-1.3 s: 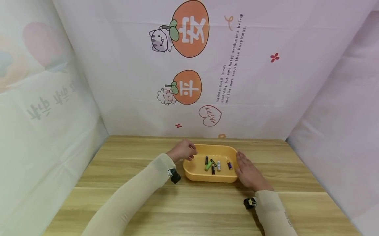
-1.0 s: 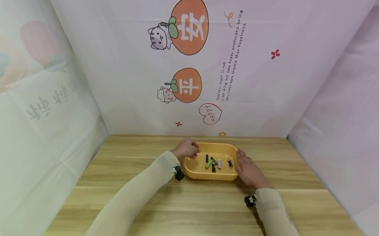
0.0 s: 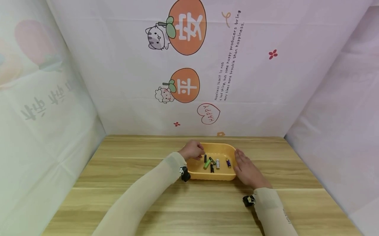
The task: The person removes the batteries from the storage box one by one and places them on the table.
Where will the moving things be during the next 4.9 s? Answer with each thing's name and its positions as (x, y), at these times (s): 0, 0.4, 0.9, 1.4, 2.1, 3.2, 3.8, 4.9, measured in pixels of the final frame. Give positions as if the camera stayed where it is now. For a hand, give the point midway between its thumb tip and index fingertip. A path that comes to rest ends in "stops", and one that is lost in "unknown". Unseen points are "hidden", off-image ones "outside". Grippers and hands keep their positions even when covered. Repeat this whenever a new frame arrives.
left hand: (208, 152) (209, 153) (210, 156) (209, 156) (205, 160) (203, 159) (207, 159) (209, 154)

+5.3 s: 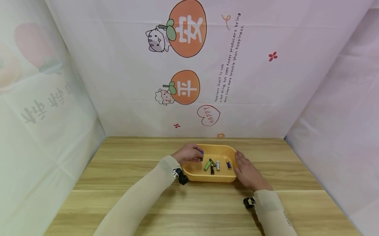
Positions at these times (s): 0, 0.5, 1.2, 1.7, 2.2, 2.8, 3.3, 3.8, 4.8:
blue and black battery: (202, 156) (197, 155) (192, 155) (188, 156) (184, 154) (175, 150) (173, 152) (168, 154) (164, 160)
left hand: (207, 154) (202, 153) (198, 152) (192, 153) (189, 152) (180, 148) (178, 150) (171, 152) (168, 158)

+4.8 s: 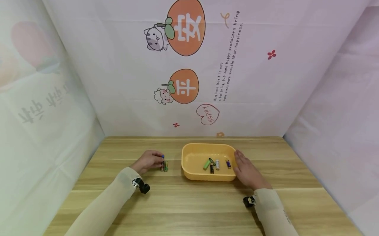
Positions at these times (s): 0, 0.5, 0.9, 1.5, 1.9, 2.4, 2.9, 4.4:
left hand: (167, 157) (165, 159) (164, 162) (164, 163) (164, 164) (165, 160) (168, 154) (189, 149)

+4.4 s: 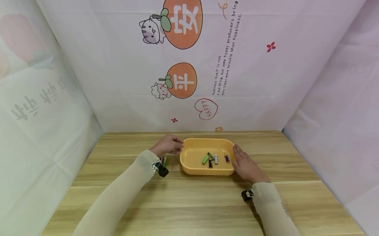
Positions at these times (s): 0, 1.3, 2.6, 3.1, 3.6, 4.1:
left hand: (187, 145) (203, 149) (211, 155) (212, 158) (209, 159) (207, 162)

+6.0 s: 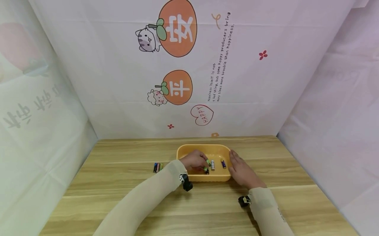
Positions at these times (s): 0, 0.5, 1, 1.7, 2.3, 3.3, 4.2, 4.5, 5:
light green battery: (207, 165) (203, 165) (201, 163) (197, 162) (190, 162) (177, 162) (167, 161) (165, 160) (160, 163)
left hand: (213, 165) (209, 163) (205, 161) (202, 161) (195, 160) (183, 159) (172, 158) (169, 158) (165, 160)

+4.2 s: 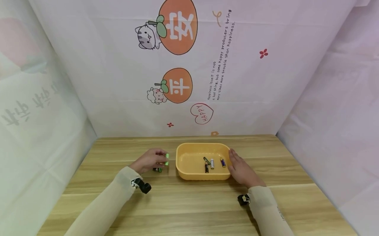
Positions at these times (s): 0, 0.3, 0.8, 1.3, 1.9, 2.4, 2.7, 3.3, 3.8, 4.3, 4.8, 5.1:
light green battery: (167, 159) (164, 159) (160, 161) (153, 161) (150, 165) (151, 165) (152, 165) (154, 167) (151, 166) stops
yellow plastic storage box: (204, 161) (204, 161) (204, 161) (204, 161) (204, 161) (204, 161) (204, 161) (204, 161) (197, 162) (194, 162) (203, 162) (204, 161)
left hand: (172, 156) (169, 156) (164, 158) (157, 158) (155, 161) (156, 162) (156, 161) (159, 161) (156, 163) (156, 162) stops

